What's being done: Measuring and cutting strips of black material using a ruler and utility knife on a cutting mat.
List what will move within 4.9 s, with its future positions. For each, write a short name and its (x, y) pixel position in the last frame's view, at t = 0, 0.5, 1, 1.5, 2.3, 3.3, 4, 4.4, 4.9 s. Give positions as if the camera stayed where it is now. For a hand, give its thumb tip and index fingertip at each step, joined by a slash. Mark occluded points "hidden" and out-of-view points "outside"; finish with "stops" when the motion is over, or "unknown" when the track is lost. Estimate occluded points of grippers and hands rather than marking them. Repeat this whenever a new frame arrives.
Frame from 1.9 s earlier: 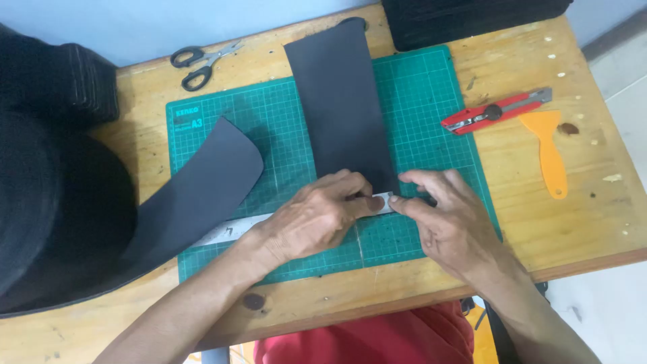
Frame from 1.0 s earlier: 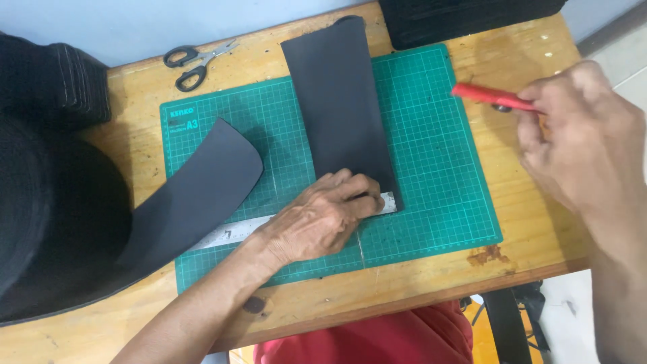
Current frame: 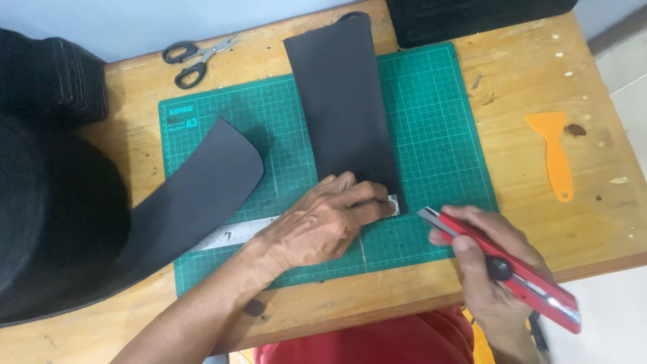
red utility knife: (502, 268) (464, 265) (454, 268) (429, 280) (428, 282) (439, 272) (429, 271) (430, 282) (444, 233)
right hand: (461, 240)/(463, 213) (425, 235)/(427, 223) (417, 237)/(418, 226) (407, 241)/(405, 229) (414, 246)/(406, 236) (412, 238)/(413, 228) (405, 236)/(407, 227) (418, 237)/(410, 234) (427, 218)/(415, 211)

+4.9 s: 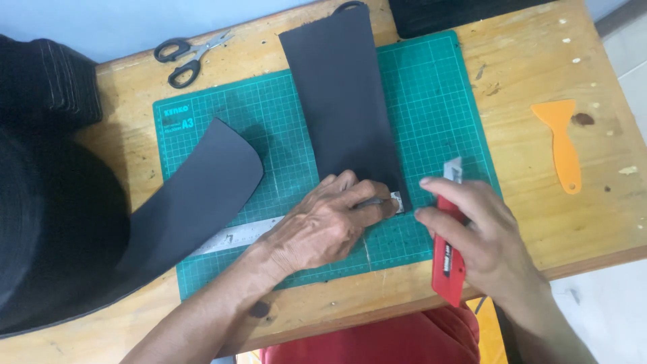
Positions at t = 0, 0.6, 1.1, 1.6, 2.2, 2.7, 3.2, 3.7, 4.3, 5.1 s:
red utility knife: (450, 233) (434, 227) (456, 245) (461, 295) (462, 241) (393, 181) (397, 180) (400, 181) (405, 177) (407, 178)
steel ruler: (270, 230) (265, 229) (266, 234) (267, 181) (256, 169) (263, 163) (264, 165) (267, 163) stops
cut black strip: (343, 109) (343, 112) (363, 143) (379, 228) (376, 247) (369, 232) (364, 222) stops
left hand: (373, 212)/(400, 206) (371, 206)/(383, 185) (381, 230)/(358, 212) (358, 145)/(349, 134) (349, 148)/(358, 129) (303, 123)/(308, 107) (294, 167)/(307, 138) (297, 166)/(309, 143) stops
right hand: (431, 217)/(419, 210) (412, 216)/(400, 201) (442, 234)/(417, 232) (445, 316)/(425, 278) (427, 239)/(422, 211) (374, 170)/(370, 141) (376, 171)/(367, 138) (376, 169)/(369, 137) (383, 164)/(380, 136) (383, 164)/(375, 143)

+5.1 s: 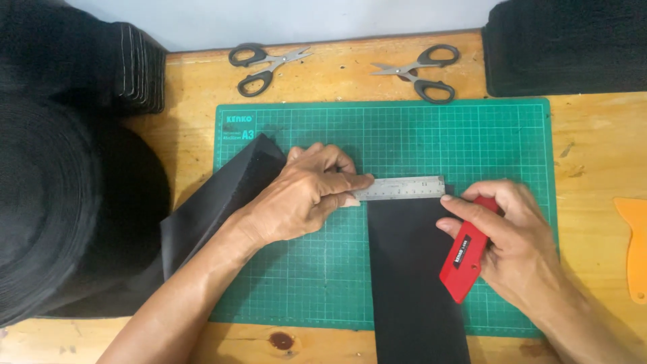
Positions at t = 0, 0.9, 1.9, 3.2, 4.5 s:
left hand: (352, 203)/(372, 184) (353, 199)/(373, 185) (352, 202)/(373, 184) (359, 148)/(387, 141) (351, 208)/(359, 185)

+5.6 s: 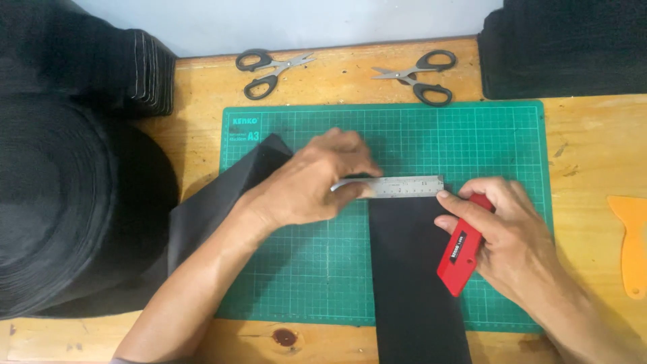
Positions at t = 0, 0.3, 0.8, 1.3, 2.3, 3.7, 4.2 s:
red utility knife: (464, 244) (463, 245) (643, 175) (558, 113) (472, 207) stops
cut black strip: (414, 281) (418, 280) (423, 278) (429, 275) (421, 275) (419, 285) (419, 283)
large roll of black material: (65, 202) (65, 202) (65, 202) (65, 202) (65, 202) (33, 213) (40, 207)
left hand: (371, 191)/(377, 180) (403, 219)/(431, 193) (405, 215)/(436, 197) (424, 215)/(440, 196) (420, 219)/(439, 193) (176, 194)/(169, 186) (137, 155)/(125, 145)
right hand: (442, 222)/(438, 199) (442, 221)/(440, 198) (567, 168)/(617, 142) (496, 146)/(519, 81) (445, 193)/(444, 182) (446, 200)/(437, 184) (447, 201)/(439, 182)

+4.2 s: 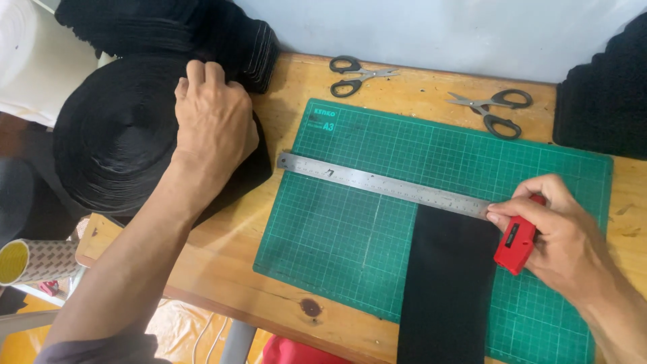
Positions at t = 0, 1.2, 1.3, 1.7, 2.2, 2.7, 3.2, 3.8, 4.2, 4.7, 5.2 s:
large roll of black material: (147, 142) (135, 148) (135, 148) (135, 148) (135, 148) (121, 146) (122, 147) (128, 151) (129, 149) (129, 147) (128, 156)
left hand: (234, 117)/(229, 107) (439, 174)/(440, 175) (451, 184)/(456, 181) (447, 191)/(454, 177) (416, 178)/(407, 164) (267, 128)/(224, 119) (213, 133)/(242, 104) (139, 64)/(173, 50) (143, 80)/(167, 49) (151, 69)/(151, 72) (136, 82)/(130, 73)

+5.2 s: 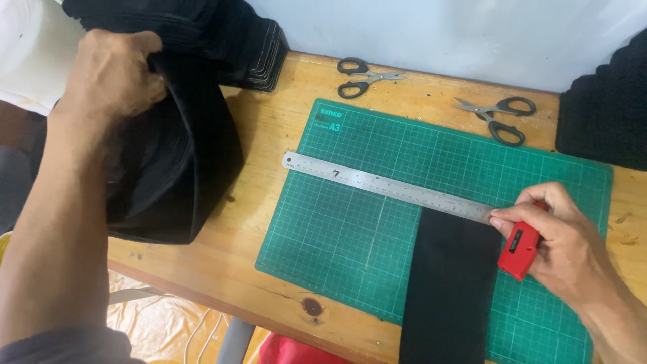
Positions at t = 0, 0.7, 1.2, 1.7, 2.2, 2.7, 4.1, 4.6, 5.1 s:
large roll of black material: (131, 152) (133, 153) (134, 153) (129, 149) (129, 149) (124, 151) (202, 147) stops
left hand: (146, 77)/(141, 68) (139, 63)/(177, 52) (111, 55)/(114, 25) (257, 121)/(219, 100) (229, 118)/(231, 110) (243, 98)/(215, 90) (415, 197)/(435, 191) (445, 193)/(470, 195) (475, 214)/(487, 222)
right hand: (498, 233)/(494, 215) (499, 232)/(496, 215) (501, 234)/(497, 217) (501, 232)/(496, 217) (499, 233)/(495, 217) (500, 233)/(497, 216) (500, 225)/(497, 213) (499, 220)/(501, 214) (503, 220)/(505, 215)

